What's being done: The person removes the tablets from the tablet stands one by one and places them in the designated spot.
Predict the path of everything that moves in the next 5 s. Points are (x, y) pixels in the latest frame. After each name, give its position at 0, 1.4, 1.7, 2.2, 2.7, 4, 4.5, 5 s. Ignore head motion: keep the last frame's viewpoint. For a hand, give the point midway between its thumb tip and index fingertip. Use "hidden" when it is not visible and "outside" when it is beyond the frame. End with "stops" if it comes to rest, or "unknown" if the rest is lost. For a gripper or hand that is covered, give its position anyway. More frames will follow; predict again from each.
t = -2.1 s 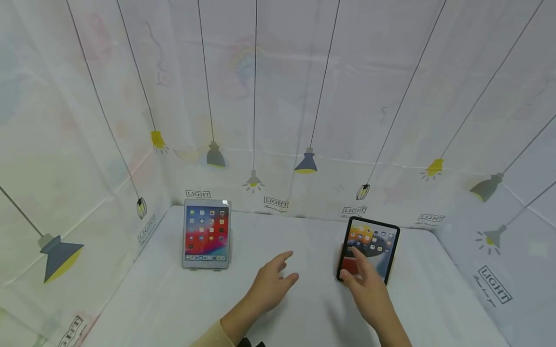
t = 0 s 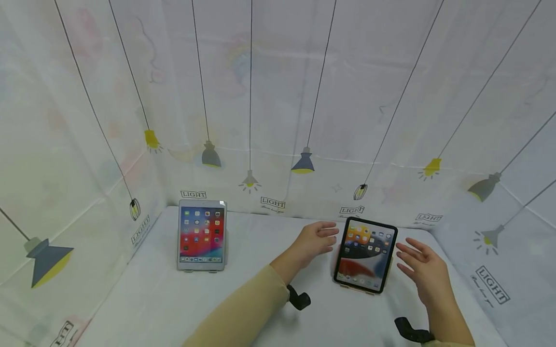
black-framed tablet: (366, 254) (367, 254) (367, 255) (368, 257) (368, 256) (349, 275) (337, 287) (323, 299)
left hand: (343, 230) (351, 225) (353, 229) (355, 230) (355, 230) (335, 239) (323, 248) (310, 259)
right hand: (406, 241) (401, 238) (399, 239) (398, 242) (399, 241) (381, 250) (369, 258) (354, 270)

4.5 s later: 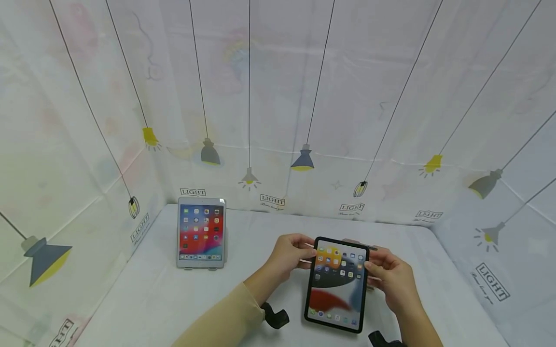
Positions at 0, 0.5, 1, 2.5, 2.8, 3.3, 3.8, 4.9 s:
black-framed tablet: (337, 284) (322, 296) (310, 307) (299, 320) stops
left hand: (323, 246) (309, 257) (297, 267) (281, 283) (280, 283) (279, 282) (279, 281) (264, 263)
right hand: (369, 255) (354, 267) (341, 276) (335, 294) (336, 295) (337, 295) (337, 295) (329, 271)

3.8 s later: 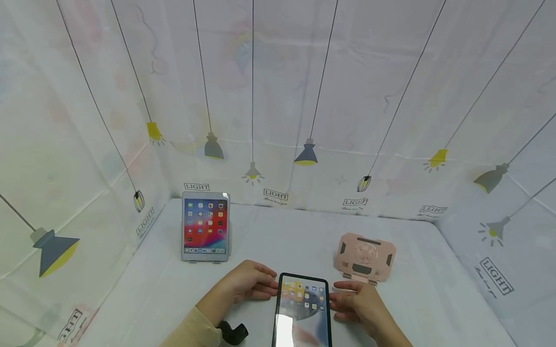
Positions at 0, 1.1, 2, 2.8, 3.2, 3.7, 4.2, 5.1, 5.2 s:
left hand: (282, 275) (268, 257) (221, 238) (183, 227) (176, 219) (180, 209) (184, 206) stops
right hand: (340, 288) (332, 265) (296, 241) (275, 228) (262, 220) (254, 214) (247, 210) (240, 206) (240, 206)

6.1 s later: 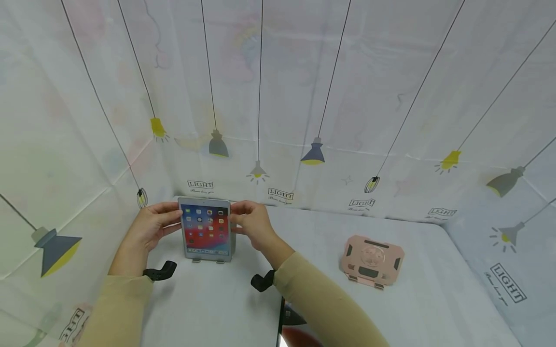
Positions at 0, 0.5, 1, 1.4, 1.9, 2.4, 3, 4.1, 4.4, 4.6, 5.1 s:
white-framed tablet: (206, 227) (205, 228) (206, 232) (207, 235) (208, 243) (212, 251) (217, 262) (221, 283) (221, 288) (222, 292) (223, 296)
left hand: (192, 208) (191, 206) (192, 206) (194, 209) (197, 214) (202, 220) (209, 230) (216, 248) (216, 252) (216, 255) (218, 260)
right hand: (236, 211) (236, 210) (238, 209) (239, 211) (242, 217) (246, 222) (251, 232) (258, 251) (258, 256) (258, 259) (260, 264)

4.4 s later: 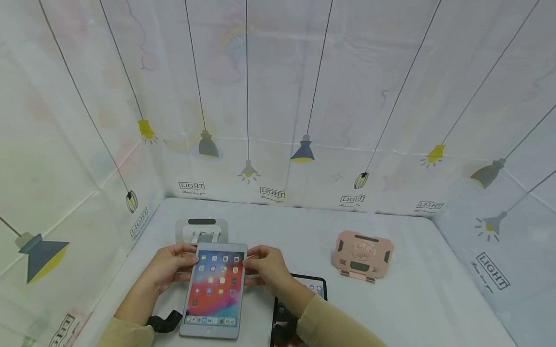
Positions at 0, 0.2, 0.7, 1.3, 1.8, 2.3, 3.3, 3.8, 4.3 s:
white-framed tablet: (215, 288) (215, 292) (217, 296) (215, 302) (215, 304) (215, 306) (213, 310) stops
left hand: (209, 252) (209, 256) (210, 261) (210, 265) (211, 269) (209, 271) (206, 274) (204, 273) (201, 272)
right hand: (251, 254) (251, 258) (253, 263) (252, 269) (252, 271) (252, 273) (253, 275) stops

